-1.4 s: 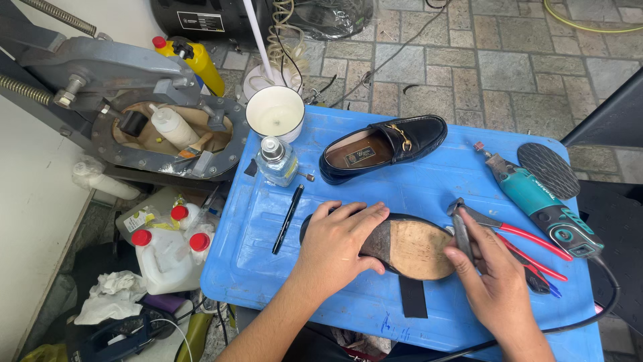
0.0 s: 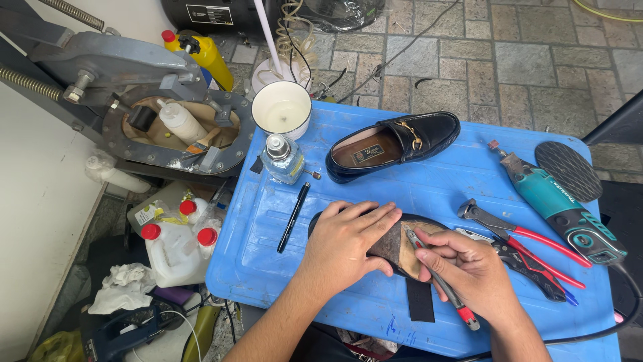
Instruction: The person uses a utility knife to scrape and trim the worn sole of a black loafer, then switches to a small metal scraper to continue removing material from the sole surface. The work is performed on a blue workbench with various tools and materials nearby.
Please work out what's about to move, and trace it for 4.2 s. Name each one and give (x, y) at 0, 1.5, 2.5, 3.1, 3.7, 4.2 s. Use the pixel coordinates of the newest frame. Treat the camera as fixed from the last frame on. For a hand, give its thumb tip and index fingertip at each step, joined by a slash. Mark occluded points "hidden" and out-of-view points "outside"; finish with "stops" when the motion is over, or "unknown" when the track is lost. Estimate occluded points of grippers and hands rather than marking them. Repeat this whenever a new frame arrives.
right hand: (423, 255)/(414, 243) (416, 257)/(410, 243) (419, 260)/(410, 247) (418, 266)/(410, 250) (417, 270)/(411, 253) (416, 271)/(407, 253)

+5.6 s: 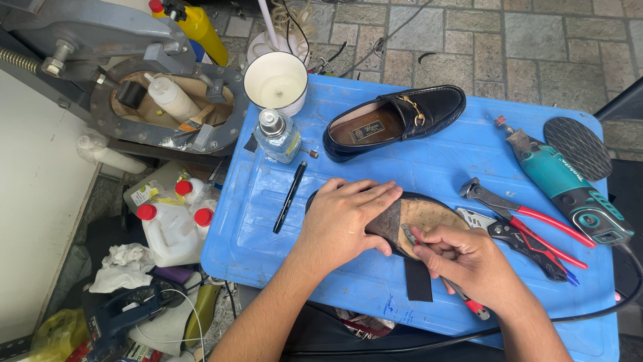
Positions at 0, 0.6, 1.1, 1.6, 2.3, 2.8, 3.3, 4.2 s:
grey and red utility knife: (444, 274) (446, 275) (445, 276) (447, 278) (449, 279) (450, 282) (447, 258) (446, 260)
right hand: (422, 257)/(415, 247) (421, 261)/(415, 252) (420, 260)/(416, 249) (418, 262)/(417, 258) (419, 265)/(417, 265) (422, 269)/(417, 263) (427, 236)/(419, 221) (423, 241)/(414, 224)

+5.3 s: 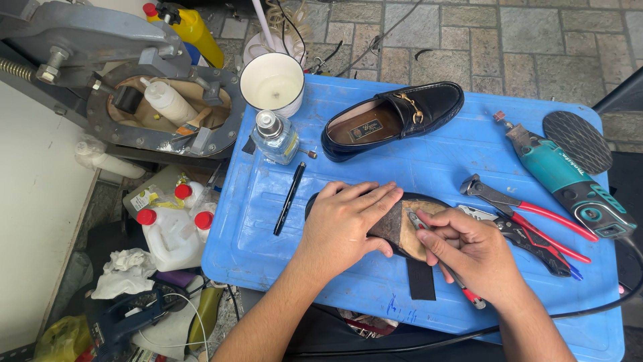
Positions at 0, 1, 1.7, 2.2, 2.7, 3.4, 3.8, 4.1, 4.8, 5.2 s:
left hand: (390, 257)/(397, 189) (389, 256)/(396, 189) (388, 257)/(396, 189) (389, 256)/(396, 189) (389, 257)/(396, 190) (406, 229)/(404, 205) (408, 215)/(399, 209) (412, 209)/(397, 202) (395, 256)/(396, 200) (394, 254)/(396, 199)
right hand: (424, 238)/(418, 227) (421, 240)/(412, 224) (424, 248)/(416, 238) (426, 252)/(417, 238) (422, 247)/(412, 232) (441, 236)/(435, 216) (441, 239)/(436, 218) (437, 244)/(432, 221) (428, 242)/(421, 221) (424, 240)/(417, 222)

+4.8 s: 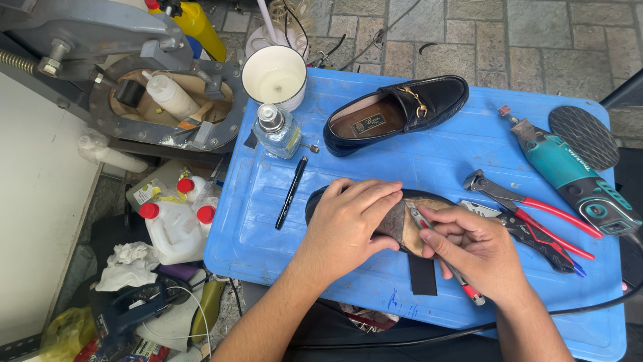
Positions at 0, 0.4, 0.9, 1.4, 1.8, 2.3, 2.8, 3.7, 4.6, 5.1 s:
grey and red utility knife: (444, 253) (446, 255) (447, 259) (462, 244) (491, 245) (460, 254) (440, 257) (429, 265) (428, 273) (473, 253)
right hand: (430, 237)/(422, 216) (425, 235)/(419, 217) (422, 239)/(415, 225) (458, 226)/(458, 203) (499, 229)/(492, 201) (434, 234)/(441, 213) (412, 227)/(422, 214) (404, 232)/(412, 223) (406, 237)/(410, 228) (450, 234)/(454, 217)

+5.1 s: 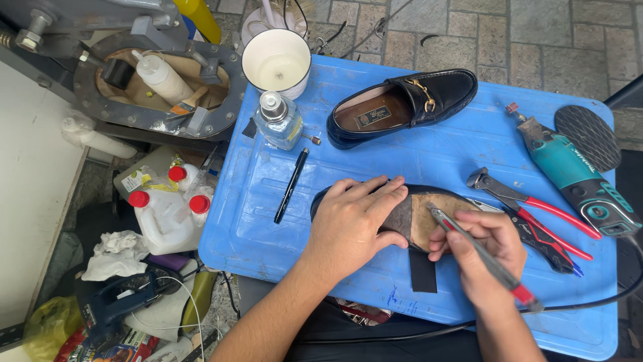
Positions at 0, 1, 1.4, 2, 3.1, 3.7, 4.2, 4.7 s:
grey and red utility knife: (479, 253) (486, 237) (488, 234) (494, 244) (442, 274) (432, 276) (430, 279) (433, 288)
left hand: (404, 246)/(400, 190) (406, 248)/(403, 191) (409, 246)/(404, 189) (425, 200)/(415, 195) (396, 244)/(405, 171) stops
right hand: (456, 233)/(461, 216) (456, 224)/(450, 214) (465, 221)/(456, 214) (479, 224)/(469, 214) (416, 240)/(430, 232) (409, 240)/(423, 238) (408, 242)/(422, 246) (408, 249)/(423, 253)

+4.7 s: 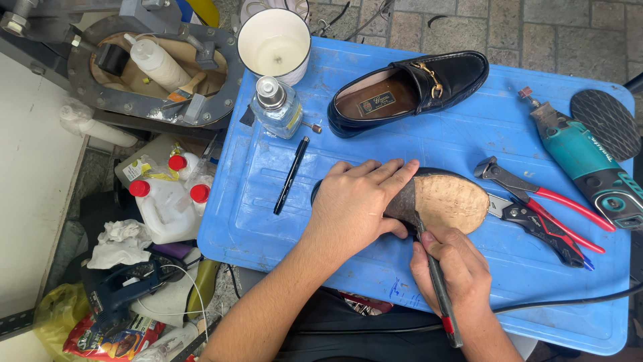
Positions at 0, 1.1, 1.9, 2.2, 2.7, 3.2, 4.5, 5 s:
grey and red utility knife: (439, 284) (440, 293) (457, 267) (453, 269) (441, 285) (443, 290) (502, 249) (475, 212)
black loafer with worn tan sole: (401, 202) (401, 203) (402, 202) (401, 203) (400, 203) (400, 202) (399, 207) (407, 190)
left hand: (401, 237)/(412, 159) (403, 239)/(414, 161) (403, 241)/(413, 161) (404, 240)/(411, 162) (402, 239)/(413, 162) (401, 239)/(413, 162) (394, 243)/(419, 164) (407, 225)/(419, 147)
right hand: (414, 242)/(429, 248) (416, 255)/(430, 258) (424, 225)/(438, 221) (422, 227)/(434, 223) (414, 239)/(427, 240) (418, 244)/(429, 246) (464, 231)/(477, 210) (462, 217)/(469, 191)

